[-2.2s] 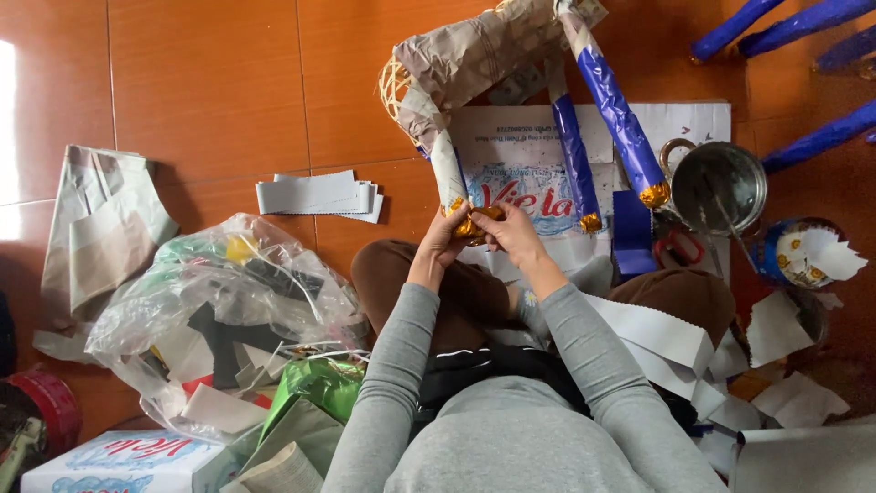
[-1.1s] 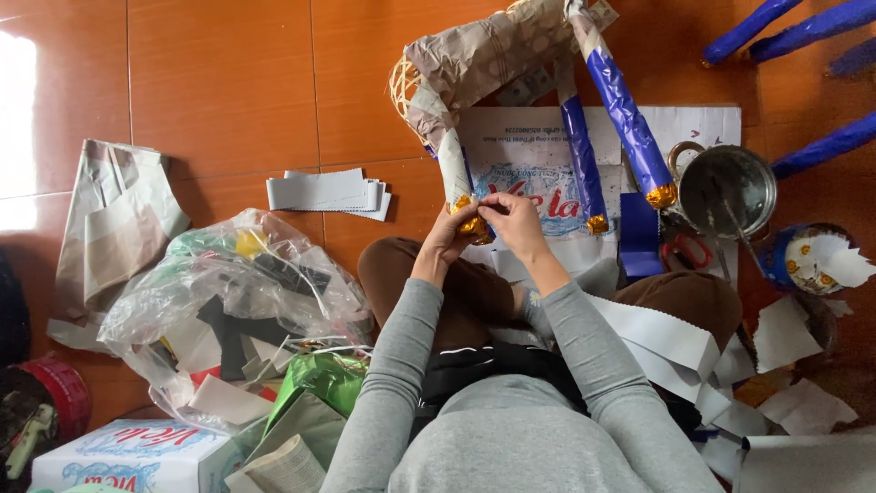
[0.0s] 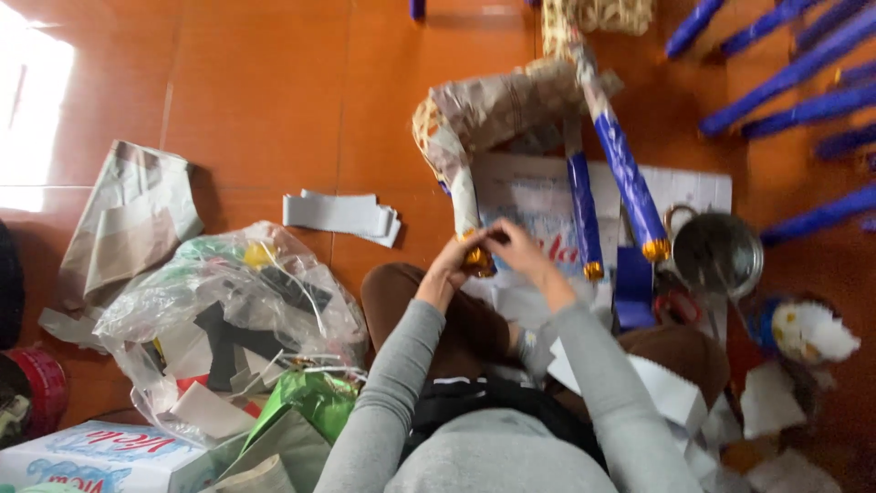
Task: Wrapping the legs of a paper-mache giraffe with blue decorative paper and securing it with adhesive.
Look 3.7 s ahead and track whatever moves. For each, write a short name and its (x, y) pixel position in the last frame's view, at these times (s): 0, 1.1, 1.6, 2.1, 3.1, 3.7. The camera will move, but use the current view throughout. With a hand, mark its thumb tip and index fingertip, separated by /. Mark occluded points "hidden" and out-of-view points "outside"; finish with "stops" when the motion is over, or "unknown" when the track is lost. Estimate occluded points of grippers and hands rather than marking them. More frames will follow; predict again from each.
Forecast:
blue paper strip with white backing: hidden hidden hidden (578, 305) (516, 282) (512, 280)
right hand: (483, 243)/(486, 229) (518, 287)/(525, 264) unknown

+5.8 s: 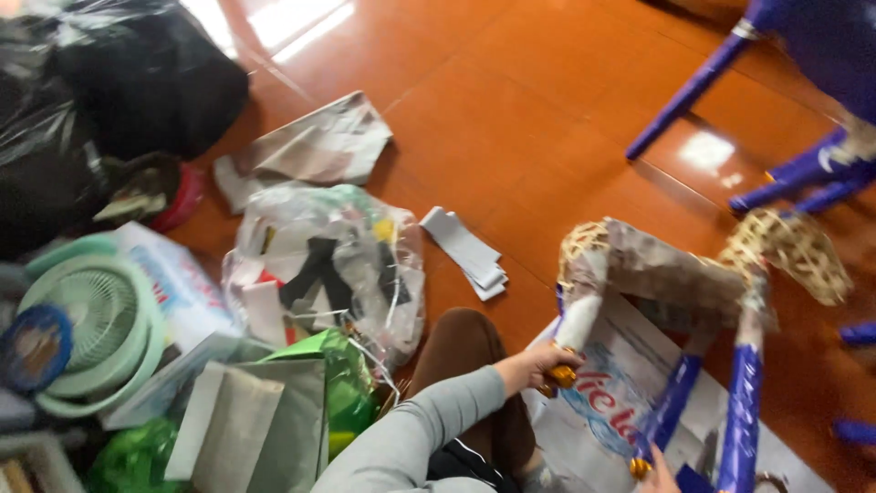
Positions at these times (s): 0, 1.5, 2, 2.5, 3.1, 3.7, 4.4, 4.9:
paper-mache animal figure with woven frame: (664, 274) (716, 284) (714, 282) stops
blue paper strip with white backing: hidden (647, 412) (642, 425) (646, 424) (651, 415) (650, 418) (550, 332) (631, 264)
left hand: (580, 362)/(576, 350) (576, 337)/(566, 340) (567, 335)/(557, 329) (599, 374)/(586, 358) (598, 372)/(585, 355) (593, 332)/(587, 352) (548, 335)/(536, 299) (653, 310)/(688, 281)
right hand: (643, 458)/(648, 429) (616, 372)/(604, 381) (612, 372)/(607, 378) (609, 375)/(610, 382) (626, 391)/(602, 399) (593, 338)/(608, 352) (577, 334)/(571, 343) (566, 357)/(600, 344)

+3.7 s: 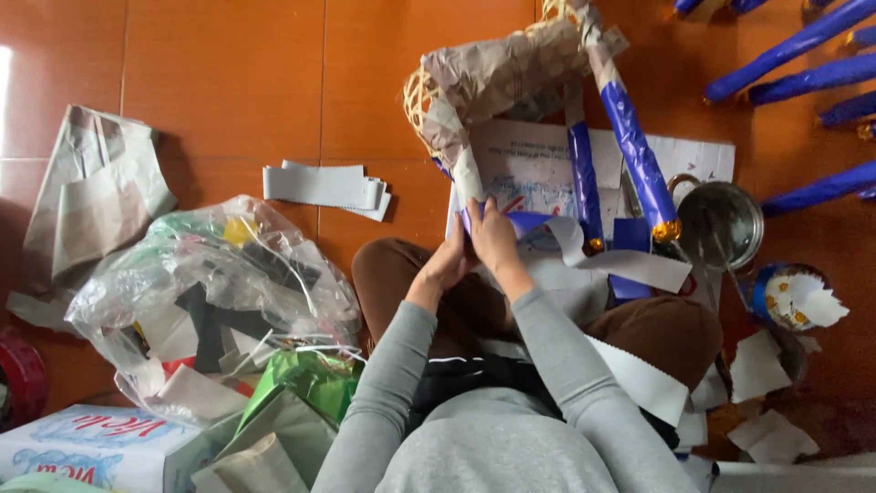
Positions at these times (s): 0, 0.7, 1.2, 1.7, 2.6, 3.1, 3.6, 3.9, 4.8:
paper-mache animal figure with woven frame: (506, 75) (503, 74) (504, 80) (503, 86) (501, 87) (499, 88) (499, 106) (495, 104) (500, 110)
blue paper strip with white backing: (550, 227) (430, 232) (432, 122) (524, 192) (515, 202) (497, 220) (410, 194) (454, 146) (514, 200)
left hand: (455, 206)/(471, 219) (428, 239)/(394, 218) (477, 149)/(475, 102) (490, 214)/(462, 203) (504, 222)/(470, 204) (498, 224)/(450, 201) (427, 189)/(385, 160) (498, 166)/(486, 122) (498, 229)/(474, 213)
right hand: (465, 205)/(488, 201) (452, 213)/(457, 220) (458, 239)/(472, 207) (498, 205)/(504, 210) (466, 209)/(482, 203) (458, 200)/(466, 209) (454, 215)/(477, 208) (471, 245)/(480, 216) (554, 185)/(550, 188)

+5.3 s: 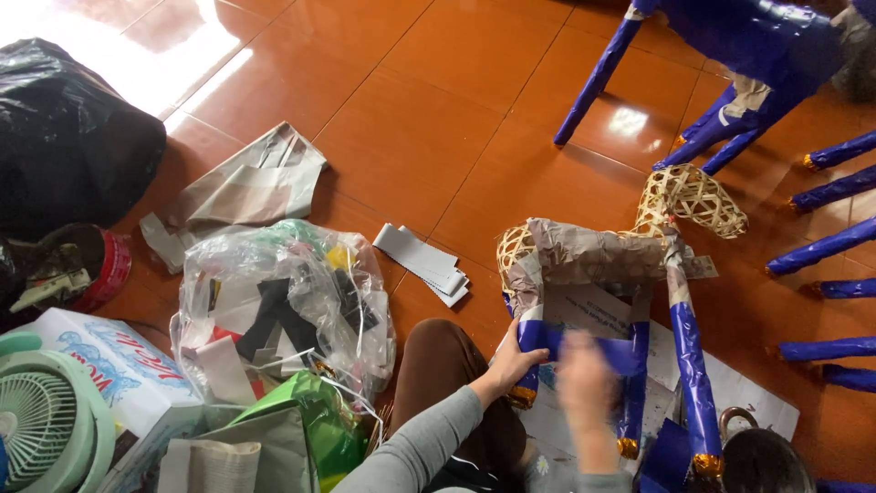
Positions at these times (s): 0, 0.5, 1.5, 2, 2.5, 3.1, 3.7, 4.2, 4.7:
paper-mache animal figure with woven frame: (597, 256) (598, 255) (620, 255) (617, 253) (620, 250) (624, 250) (598, 247) (582, 246) (585, 259)
blue paper strip with white backing: (568, 342) (522, 343) (561, 324) (571, 325) (535, 331) (534, 334) (522, 323) (505, 345) (509, 351)
thin glue stick: outside outside outside outside outside outside outside (697, 475) outside
left hand: (542, 353)/(519, 315) (565, 361)/(528, 312) (557, 319)/(529, 299) (566, 336)/(540, 310) (569, 343)/(535, 303) (533, 288)/(514, 251) (525, 281)/(514, 245) (528, 288)/(534, 276) (523, 292)/(527, 290)
right hand: (576, 347)/(577, 336) (527, 309)/(523, 331) (565, 327)/(556, 342) (560, 325)/(547, 345) (538, 294)/(528, 305) (558, 298)/(549, 295) outside outside unknown

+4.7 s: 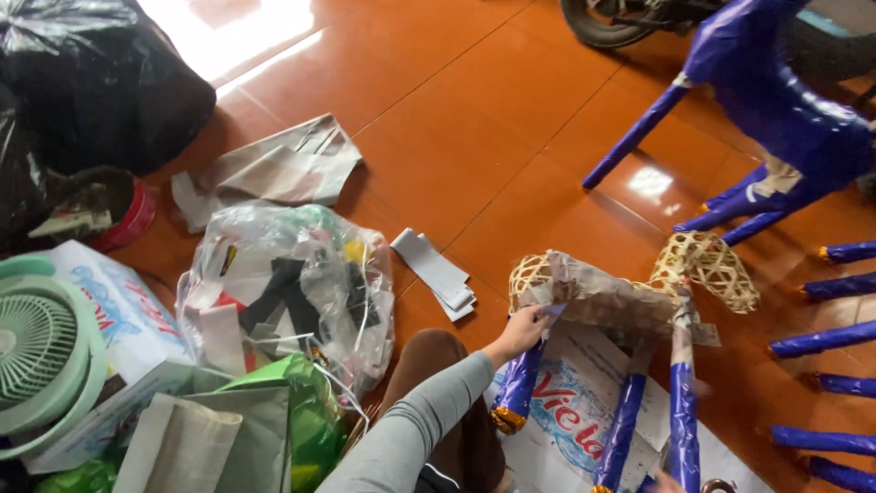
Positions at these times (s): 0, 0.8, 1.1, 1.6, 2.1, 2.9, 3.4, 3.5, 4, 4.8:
paper-mache animal figure with woven frame: (613, 301) (642, 304) (640, 307) (641, 306) (661, 304) (647, 298) stops
blue paper strip with white backing: (521, 373) (549, 377) (545, 375) (543, 374) (569, 365) (575, 348) (576, 344) (576, 345) (558, 361) (553, 368)
left hand: (547, 319)/(550, 319) (552, 334)/(566, 305) (544, 335)/(560, 307) (544, 333)/(557, 302) (582, 301)/(594, 320) (581, 340)/(557, 328) (580, 346)/(561, 336) (582, 347)/(562, 337) (581, 352)/(564, 342) (568, 359)/(534, 329)

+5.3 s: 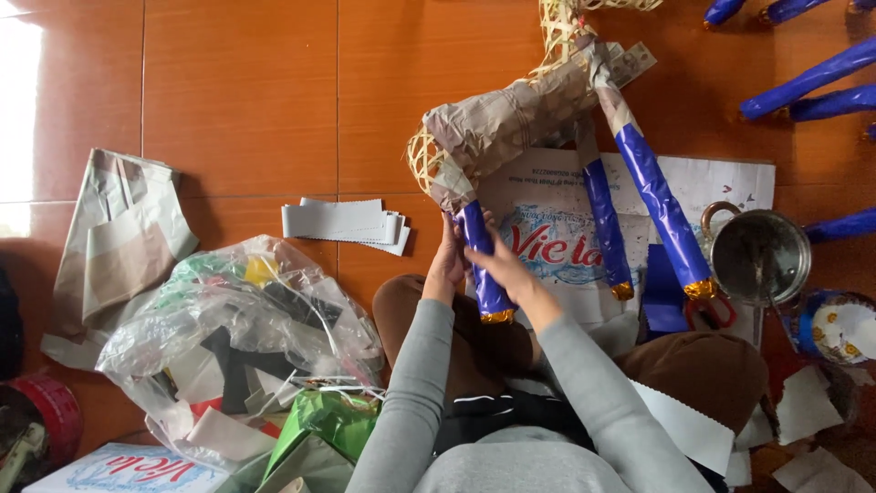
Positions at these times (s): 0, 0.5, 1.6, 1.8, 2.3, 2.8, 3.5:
paper-mache animal figure with woven frame: (512, 120) (513, 125) (325, 173) (214, 178) (311, 157) (332, 154) (275, 165)
blue paper strip with white backing: (483, 260) (485, 262) (469, 452) (463, 426) (434, 310) (443, 299) (375, 285)
left hand: (439, 214)/(474, 214) (459, 198)/(473, 210) (416, 456)/(391, 372) (392, 453)/(334, 387) (399, 353)/(345, 311) (392, 359)/(331, 310) (335, 379)/(352, 362)
right hand: (457, 248)/(478, 223) (471, 288)/(488, 260) outside/(441, 429) outside/(449, 370) (431, 363)/(427, 296) (444, 350)/(445, 283) (630, 393)/(640, 369)

